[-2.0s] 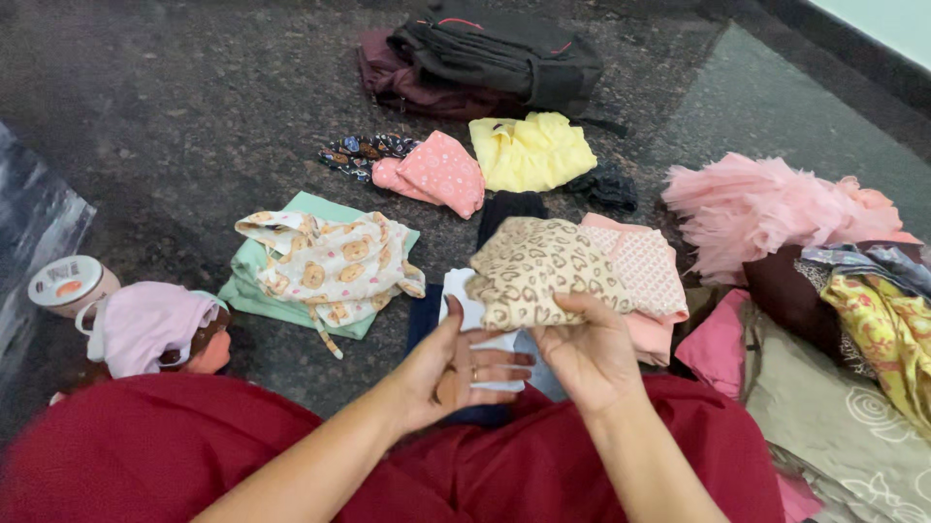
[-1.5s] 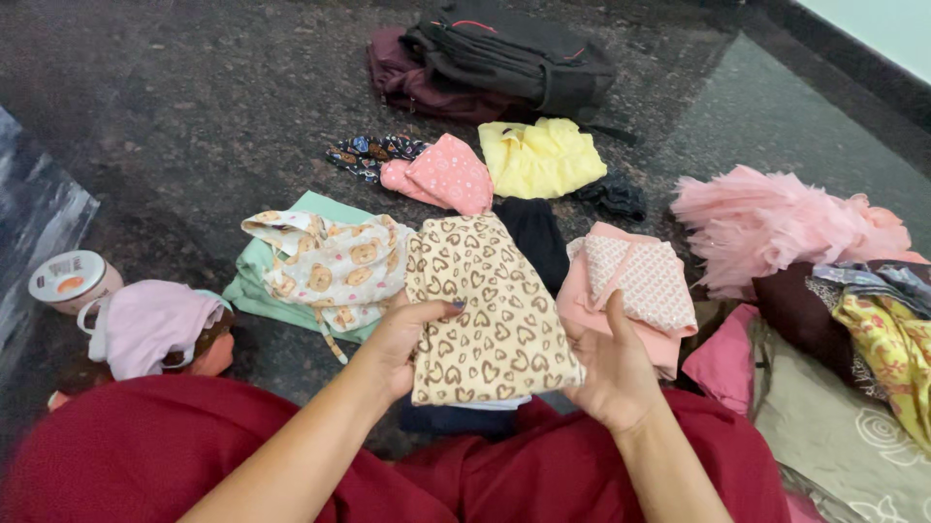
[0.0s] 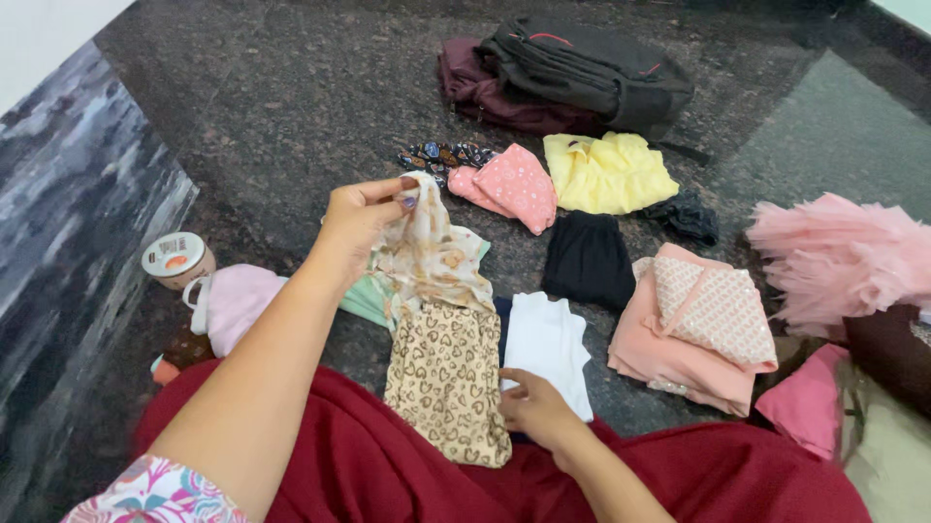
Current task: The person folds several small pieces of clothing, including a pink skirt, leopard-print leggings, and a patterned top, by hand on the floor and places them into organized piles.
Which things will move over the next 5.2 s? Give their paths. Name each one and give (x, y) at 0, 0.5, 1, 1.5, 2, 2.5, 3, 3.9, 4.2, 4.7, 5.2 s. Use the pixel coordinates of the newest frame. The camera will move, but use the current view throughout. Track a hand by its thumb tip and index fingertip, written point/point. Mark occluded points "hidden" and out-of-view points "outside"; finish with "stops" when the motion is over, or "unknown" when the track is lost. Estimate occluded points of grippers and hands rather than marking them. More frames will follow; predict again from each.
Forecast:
white teddy-bear print top: (429, 250) (538, 241) (494, 262) (541, 316) (536, 329) (523, 323) (557, 316) (541, 330) (531, 287) (521, 268) (586, 259)
left hand: (408, 205)/(416, 185) (468, 196)/(507, 136) (401, 177)/(415, 141) (409, 201)/(411, 179) (471, 297)/(472, 284) (494, 412)/(525, 388) (545, 430)/(569, 414) (555, 324)/(568, 328) (513, 239)/(533, 224) (498, 228)/(495, 140) (496, 202)/(489, 188)
right hand: (498, 407)/(495, 372) (531, 340)/(564, 285) (588, 304)/(572, 288) (711, 286)/(693, 276) (578, 364)/(596, 367) (590, 351)/(587, 350) (719, 287)/(686, 266) (719, 305)/(700, 286) (576, 342)/(566, 334) (577, 313)/(568, 304) (688, 150)/(668, 168)

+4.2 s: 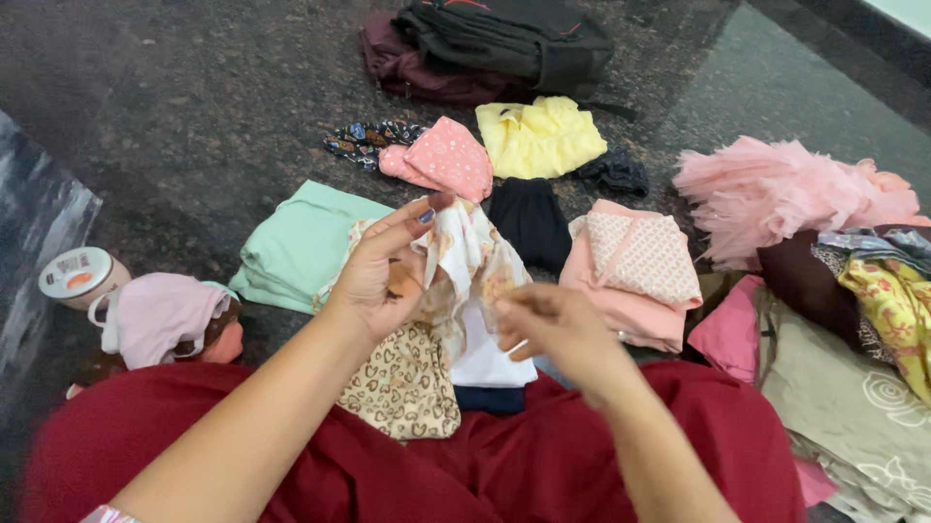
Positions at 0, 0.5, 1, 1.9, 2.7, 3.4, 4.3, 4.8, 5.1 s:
white teddy-bear print top: (454, 264) (440, 247) (492, 228) (482, 172) (483, 213) (534, 198) (456, 167) (471, 279) (475, 294)
left hand: (427, 219)/(447, 201) (404, 208)/(391, 119) (401, 183)/(392, 169) (411, 26)/(422, 13) (517, 14)/outside (436, 231)/(469, 192) (376, 54)/(371, 28) (454, 352)/(469, 318) (447, 332)/(466, 307)
right hand: (506, 313)/(500, 306) (505, 285)/(498, 277) (572, 110)/(558, 129) (633, 41)/(602, 59) (542, 78)/(547, 11) (635, 3)/(613, 6) (622, 49)/(623, 35) (627, 295)/(615, 287) (610, 332)/(595, 332)

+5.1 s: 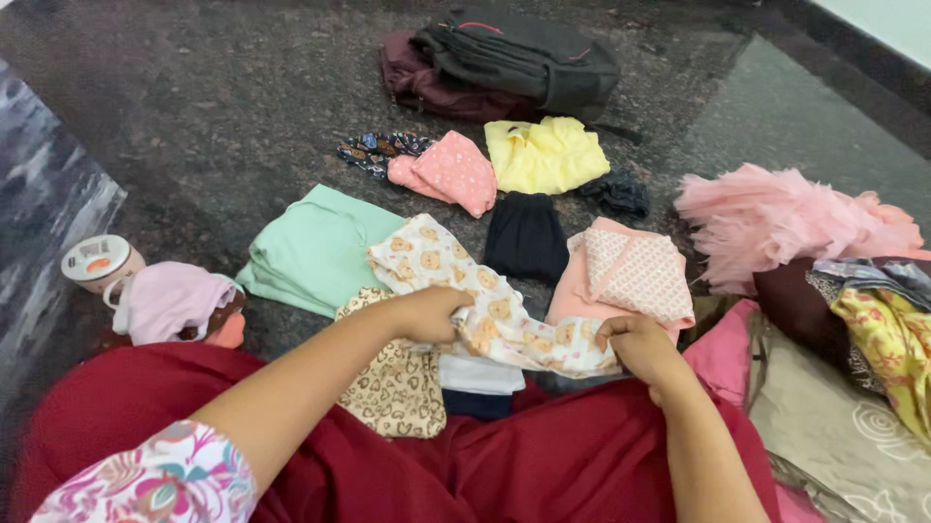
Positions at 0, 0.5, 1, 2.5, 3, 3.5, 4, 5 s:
white teddy-bear print top: (480, 302) (464, 286) (443, 280) (451, 306) (460, 311) (453, 308) stops
left hand: (451, 338)/(471, 315) (492, 329)/(492, 314) (406, 240)/(407, 240) (377, 223)/(360, 211) (393, 239)/(391, 231) (390, 266)/(386, 253) (368, 204)/(374, 205) (381, 269)/(391, 251)
right hand: (614, 348)/(598, 348) (559, 313)/(564, 316) (490, 252)/(481, 238) (498, 377)/(467, 351) (499, 367)/(477, 356) (497, 361)/(473, 355) (455, 326)/(474, 305) (438, 325)/(464, 303)

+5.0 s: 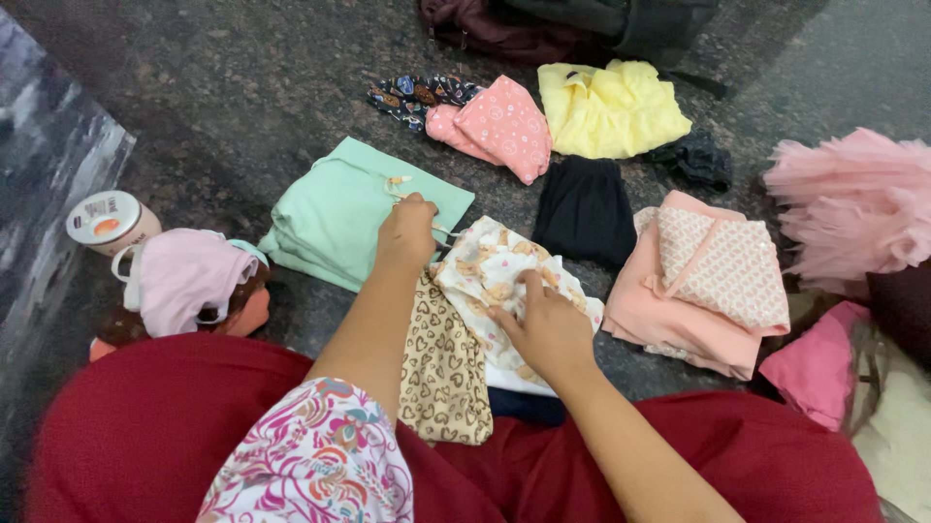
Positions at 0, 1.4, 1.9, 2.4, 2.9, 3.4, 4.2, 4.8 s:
white teddy-bear print top: (502, 286) (504, 287) (502, 290) (532, 288) (535, 282) (514, 280) (610, 252) (503, 305)
left hand: (424, 235)/(436, 215) (433, 195)/(441, 173) (441, 197)/(446, 182) (453, 184)/(471, 177) (543, 347)/(556, 328) (480, 253)/(471, 260) (468, 224)/(479, 232) (498, 287)/(518, 282)
right hand: (492, 310)/(522, 286) (511, 276)/(531, 286) (521, 250)/(539, 263) (643, 272)/(618, 259) (650, 261)/(633, 244) (581, 258)/(579, 248) (647, 250)/(631, 219) (531, 390)/(526, 344)

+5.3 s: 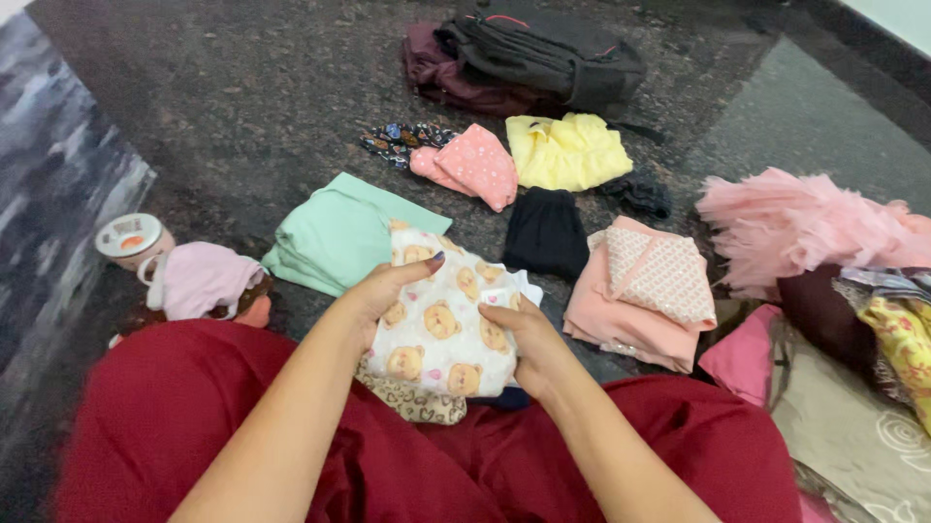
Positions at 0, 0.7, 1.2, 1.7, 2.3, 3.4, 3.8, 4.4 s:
beige leopard-print leggings: (415, 402) (419, 409) (406, 321) (390, 328) (438, 357) (455, 357) (401, 299) (279, 234)
white teddy-bear print top: (448, 320) (416, 333) (398, 252) (381, 260) (433, 288) (430, 312) (387, 266) (271, 215)
small white folded garment: (527, 291) (527, 291) (527, 291) (491, 325) (566, 281) (473, 273) (404, 219) (258, 185)
mint green folded garment: (346, 232) (346, 232) (346, 232) (346, 232) (346, 232) (346, 232) (346, 232) (366, 228)
left hand: (437, 267)/(447, 277) (421, 320)/(414, 318) (403, 257)/(400, 246) (389, 266)/(363, 237) (421, 283)/(422, 273) (441, 241)/(469, 248) (332, 183)/(324, 195) (204, 124)/(194, 126)
right hand: (483, 307)/(474, 287) (442, 353)/(460, 343) (532, 316)/(554, 301) (491, 358)/(506, 313) (600, 283)/(586, 268) (535, 275)/(480, 271) (399, 230)/(397, 215) (317, 201)/(328, 194)

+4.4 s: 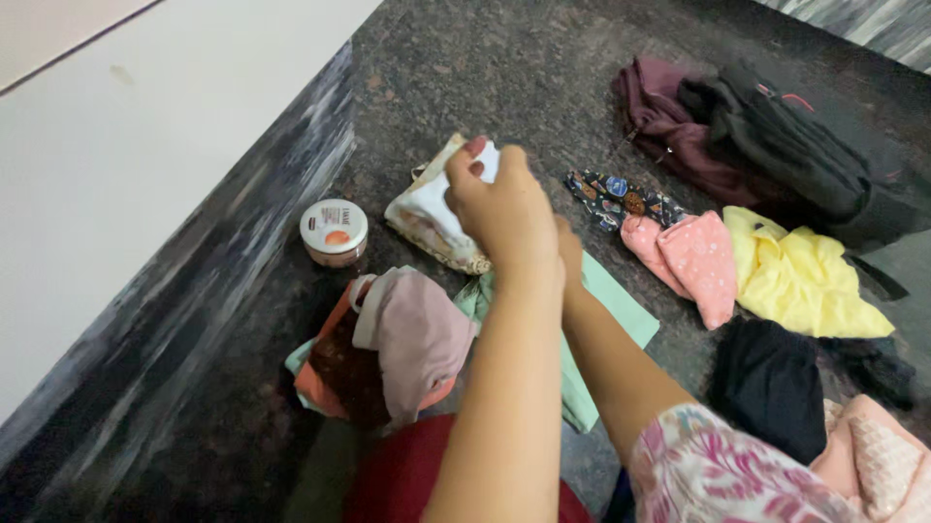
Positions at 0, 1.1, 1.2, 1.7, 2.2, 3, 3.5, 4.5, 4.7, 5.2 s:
mint green folded garment: (582, 312) outside outside outside hidden hidden hidden hidden hidden hidden
coral pink dotted garment: (700, 261) (700, 261) (700, 261) (700, 261) (700, 261) (694, 292) (586, 417) (707, 510) (711, 514) outside
coral pink dotted garment: (647, 247) (647, 247) (647, 247) (647, 247) (647, 247) (679, 330) (650, 384) (701, 409) stops
small blue patterned cloth: hidden hidden hidden hidden hidden hidden (622, 357) (594, 402) (600, 414) outside
left hand: (508, 154)/(478, 143) outside outside outside (675, 379)/(665, 370) (650, 263)/(647, 263) (570, 395)/(547, 351) (591, 402)/(577, 350) (594, 414)/(586, 362) outside/(757, 449)
right hand: (517, 245)/(528, 237) outside outside outside (736, 474)/(734, 453) (706, 452)/(703, 428) (722, 480)/(712, 458) (760, 513)/(789, 485) (769, 504)/(786, 479) outside/(775, 483)

